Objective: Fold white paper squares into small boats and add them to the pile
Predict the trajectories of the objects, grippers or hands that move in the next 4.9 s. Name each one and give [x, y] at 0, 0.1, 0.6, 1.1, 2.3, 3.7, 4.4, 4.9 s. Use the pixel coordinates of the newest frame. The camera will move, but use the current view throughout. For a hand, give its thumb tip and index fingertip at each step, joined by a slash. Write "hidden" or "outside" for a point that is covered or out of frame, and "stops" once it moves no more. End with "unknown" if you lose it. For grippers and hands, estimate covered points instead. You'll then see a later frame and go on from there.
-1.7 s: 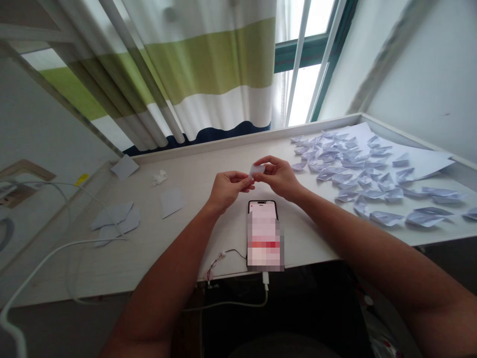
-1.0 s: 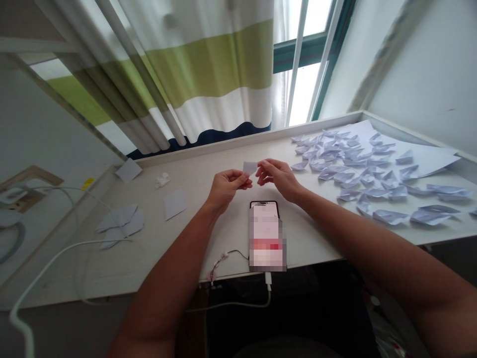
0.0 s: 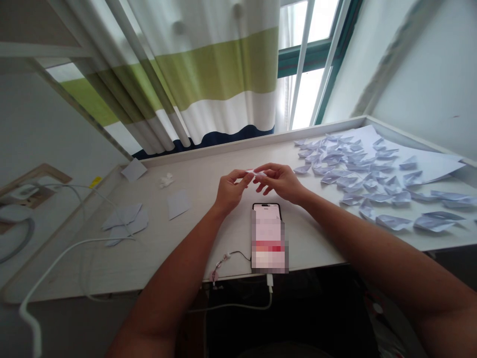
left hand: [256, 173]/[255, 174] [257, 174]/[255, 175] [256, 175]/[256, 174] [253, 172]/[254, 181] [259, 185]/[255, 172] [256, 174]/[258, 175] [264, 182]/[259, 180] [258, 174]/[254, 174]
right hand: [255, 178]/[253, 174] [255, 177]/[253, 175] [253, 175]/[253, 172] [256, 170]/[263, 185] [256, 185]/[252, 176] [257, 173]/[263, 176] [255, 174]/[263, 184] [254, 178]/[257, 177]

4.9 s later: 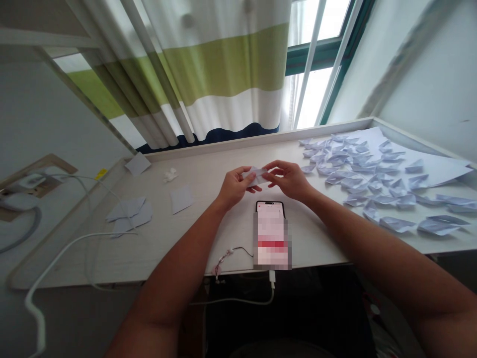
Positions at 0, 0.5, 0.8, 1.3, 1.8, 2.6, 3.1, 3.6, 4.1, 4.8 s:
small white folded paper: [256, 176] [258, 178] [260, 174] [258, 179] [260, 177] [262, 180] [260, 181] [260, 182] stops
left hand: [263, 172]/[258, 171] [267, 178]/[262, 180] [262, 174]/[256, 177] [259, 175]/[252, 166] [263, 177]/[256, 176] [262, 175]/[256, 178] [264, 176]/[257, 176] [262, 180]/[258, 182] [264, 180]/[260, 181] [263, 181]/[262, 185]
right hand: [260, 175]/[262, 175] [258, 178]/[261, 179] [261, 173]/[264, 177] [262, 176]/[258, 173] [261, 175]/[263, 173] [263, 171]/[267, 179] [261, 176]/[261, 180] [258, 182]/[260, 181] stops

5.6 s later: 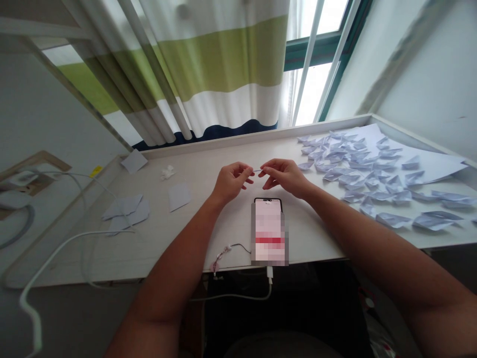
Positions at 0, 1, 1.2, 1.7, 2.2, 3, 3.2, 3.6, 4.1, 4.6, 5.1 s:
left hand: [255, 169]/[251, 173] [261, 172]/[254, 173] [261, 171]/[252, 169] [260, 169]/[254, 171] [260, 169]/[250, 166] [258, 166]/[251, 169] [258, 167]/[250, 171] [258, 164]/[248, 170] [255, 164]/[247, 162] [258, 170]/[258, 170] [259, 178]/[259, 167]

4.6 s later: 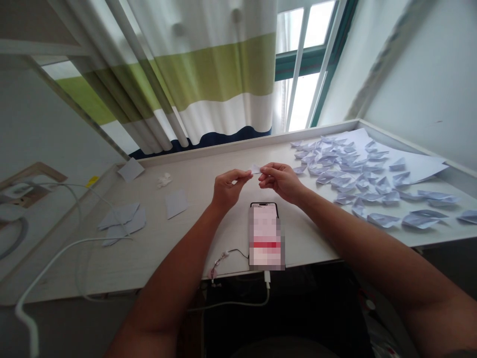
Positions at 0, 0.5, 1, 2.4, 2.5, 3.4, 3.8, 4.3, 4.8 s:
small white folded paper: [255, 170] [250, 179] [253, 180] [258, 177] [259, 177] [259, 176] [257, 177] [258, 179] [256, 184]
left hand: [253, 176]/[253, 176] [255, 183]/[254, 173] [258, 180]/[257, 173] [263, 179]/[257, 177] [262, 178]/[256, 178] [267, 179]/[254, 172] [255, 173]/[253, 170] [261, 176]/[252, 172] [264, 180]/[256, 181]
right hand: [258, 169]/[263, 173] [251, 177]/[256, 180] [251, 178]/[253, 178] [256, 177]/[253, 172] [256, 179]/[249, 169] [258, 176]/[261, 175] [258, 175]/[254, 174] [258, 180]/[252, 180] [249, 180]/[255, 181]

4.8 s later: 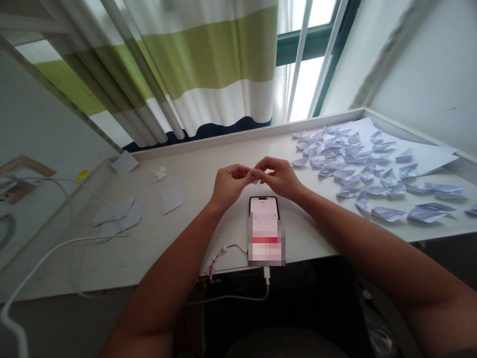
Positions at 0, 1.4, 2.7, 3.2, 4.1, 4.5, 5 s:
left hand: [264, 172]/[255, 174] [266, 175]/[261, 181] [252, 165]/[252, 165] [260, 171]/[252, 172] [256, 172]/[247, 164] [252, 164]/[247, 160] [254, 169]/[250, 167]
right hand: [248, 173]/[254, 174] [256, 163]/[258, 174] [252, 173]/[252, 171] [252, 168]/[259, 173] stops

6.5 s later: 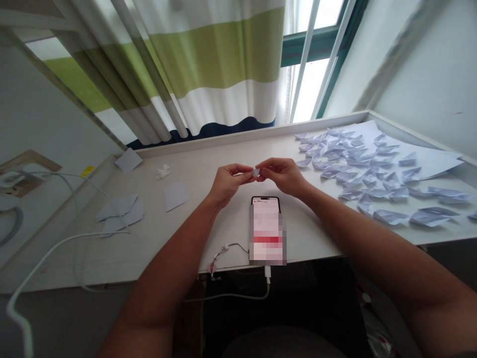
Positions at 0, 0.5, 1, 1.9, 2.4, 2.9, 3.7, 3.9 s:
left hand: [258, 171]/[253, 171] [260, 174]/[255, 171] [267, 175]/[260, 182] [263, 170]/[264, 173] [260, 172]/[260, 170] [260, 170]/[255, 170] [264, 167]/[256, 169] [262, 167]/[256, 173]

